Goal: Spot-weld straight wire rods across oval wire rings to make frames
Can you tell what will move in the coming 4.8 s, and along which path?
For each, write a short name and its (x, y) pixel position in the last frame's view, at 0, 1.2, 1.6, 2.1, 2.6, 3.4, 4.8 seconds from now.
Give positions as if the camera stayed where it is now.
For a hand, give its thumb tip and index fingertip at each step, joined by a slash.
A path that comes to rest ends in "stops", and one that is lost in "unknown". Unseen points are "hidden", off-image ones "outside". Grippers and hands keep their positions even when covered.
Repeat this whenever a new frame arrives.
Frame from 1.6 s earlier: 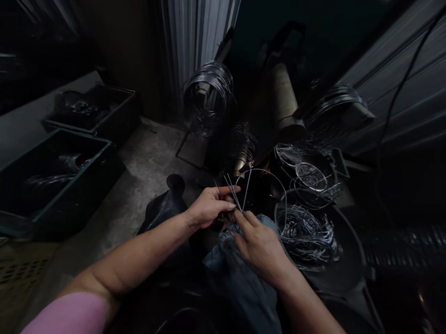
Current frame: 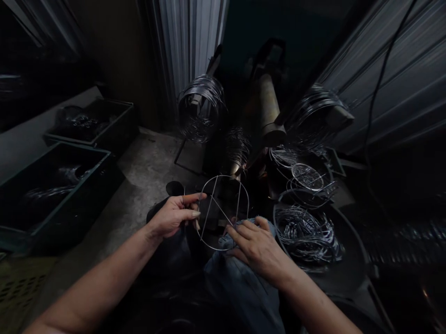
oval wire ring: (223, 212) (229, 196) (225, 196) (220, 220) (227, 214) (231, 211) (231, 198)
bunch of straight wire rods: (223, 213) (231, 195) (204, 176) (238, 191) (246, 186) (256, 185) (252, 177)
left hand: (200, 214)/(206, 196) (207, 197)/(212, 182) (189, 191)/(205, 197) (191, 213)/(201, 205) (208, 207)/(210, 199) (213, 202)/(216, 195) (212, 189)/(213, 183)
right hand: (230, 250)/(226, 228) (237, 232)/(234, 212) (226, 209)/(213, 197) (236, 207)/(235, 211) (242, 199)/(245, 203) (245, 196)/(249, 201) (244, 184)/(250, 193)

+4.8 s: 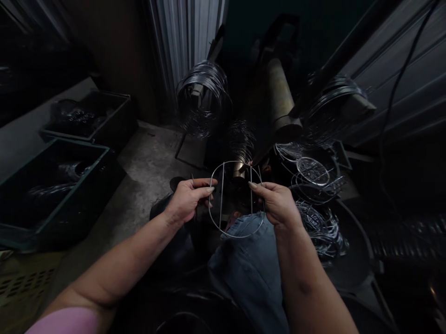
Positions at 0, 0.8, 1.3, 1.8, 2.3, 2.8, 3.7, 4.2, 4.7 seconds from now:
oval wire ring: (237, 199) (248, 214) (258, 205) (241, 188) (246, 278) (247, 267) (236, 226) (253, 216) (255, 208)
bunch of straight wire rods: (259, 175) (275, 193) (287, 189) (274, 176) (264, 232) (287, 244) hidden hidden hidden
left hand: (216, 189)/(217, 182) (238, 199)/(233, 191) (250, 191)/(246, 182) (217, 196)/(205, 182) (231, 260)/(237, 246) (226, 268)/(228, 230) (218, 234)/(221, 213) (229, 225)/(233, 203) (234, 216)/(236, 195)
right hand: (250, 183)/(257, 193) (265, 203)/(267, 209) (276, 193)/(279, 200) (261, 178)/(263, 187) (255, 252)/(253, 247) (283, 275)/(290, 257) (225, 258)/(220, 236) (232, 252)/(225, 226) (237, 241)/(231, 218)

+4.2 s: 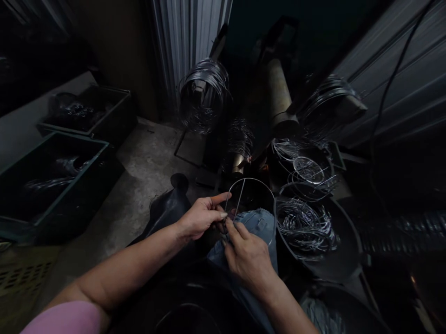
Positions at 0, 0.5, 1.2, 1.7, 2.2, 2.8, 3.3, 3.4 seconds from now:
oval wire ring: (250, 208) (252, 200) (258, 191) stops
left hand: (228, 215)/(232, 196) (232, 207)/(235, 188) (236, 200)/(239, 181) (238, 196)/(240, 176) (241, 200)/(241, 183) (236, 201)/(238, 183) stops
right hand: (229, 242)/(224, 218) (235, 231)/(229, 210) (239, 223)/(233, 204) (240, 218)/(234, 201) (239, 222)/(234, 208) (236, 221)/(231, 204) (237, 219)/(231, 203) (236, 223)/(231, 205)

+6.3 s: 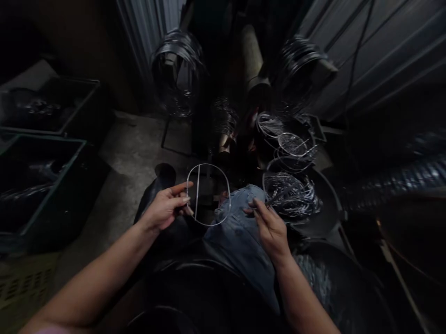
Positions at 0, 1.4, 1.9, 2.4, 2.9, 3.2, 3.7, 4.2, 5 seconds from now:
oval wire ring: (208, 194) (216, 170) (217, 168) (216, 167) (215, 166) (197, 197) (216, 192) (223, 182) (220, 169)
bunch of straight wire rods: (249, 210) (212, 171) (213, 167) (214, 167) (168, 160) (201, 161) (234, 160) (245, 153) (239, 139)
left hand: (190, 200)/(192, 186) (193, 175)/(197, 159) (193, 172)/(198, 157) (191, 170)/(196, 160) (175, 184)/(190, 185) (169, 186)/(191, 184) (200, 179)/(203, 171) (206, 167)/(208, 161) (202, 155)/(204, 150)
right hand: (256, 215)/(252, 201) (228, 198)/(221, 186) (231, 194)/(223, 182) (232, 194)/(224, 183) (189, 168)/(189, 171) (213, 184)/(209, 185) (230, 177)/(232, 179) (235, 165)/(241, 168) (231, 151)/(238, 157)

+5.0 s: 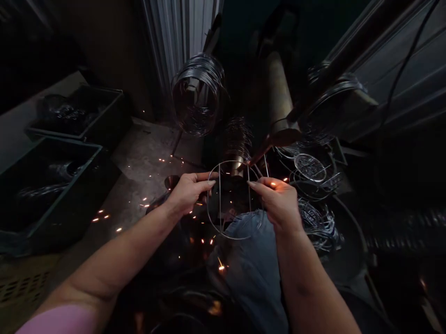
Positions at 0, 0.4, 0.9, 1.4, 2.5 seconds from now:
oval wire ring: (236, 199) (234, 200) (234, 197) (246, 218) (236, 186)
bunch of straight wire rods: (260, 169) (259, 174) (259, 171) (273, 186) (271, 164)
left hand: (217, 182)/(219, 175) (216, 181)/(218, 174) (219, 178)/(221, 173) (240, 192)/(237, 191) (224, 175)/(220, 165)
right hand: (250, 182)/(257, 188) (254, 183)/(257, 185) (255, 183)/(259, 184) (269, 204)/(272, 203) (265, 176)/(267, 179)

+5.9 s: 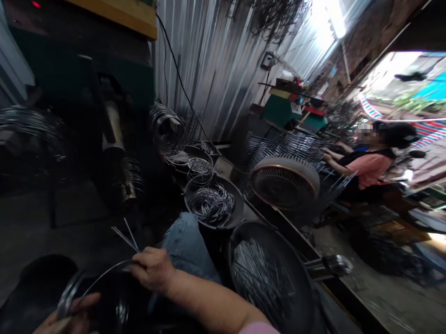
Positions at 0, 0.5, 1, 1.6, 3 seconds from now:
oval wire ring: (115, 299) (132, 262) (155, 256) (133, 250) (143, 222)
bunch of straight wire rods: (128, 238) (149, 213) (172, 207) hidden (116, 236)
bundle of oval wire rings: hidden (54, 314) (89, 287) (55, 283) (67, 265)
right hand: (126, 270)/(127, 267) (149, 233)/(151, 242) (176, 229)/(174, 229) unknown

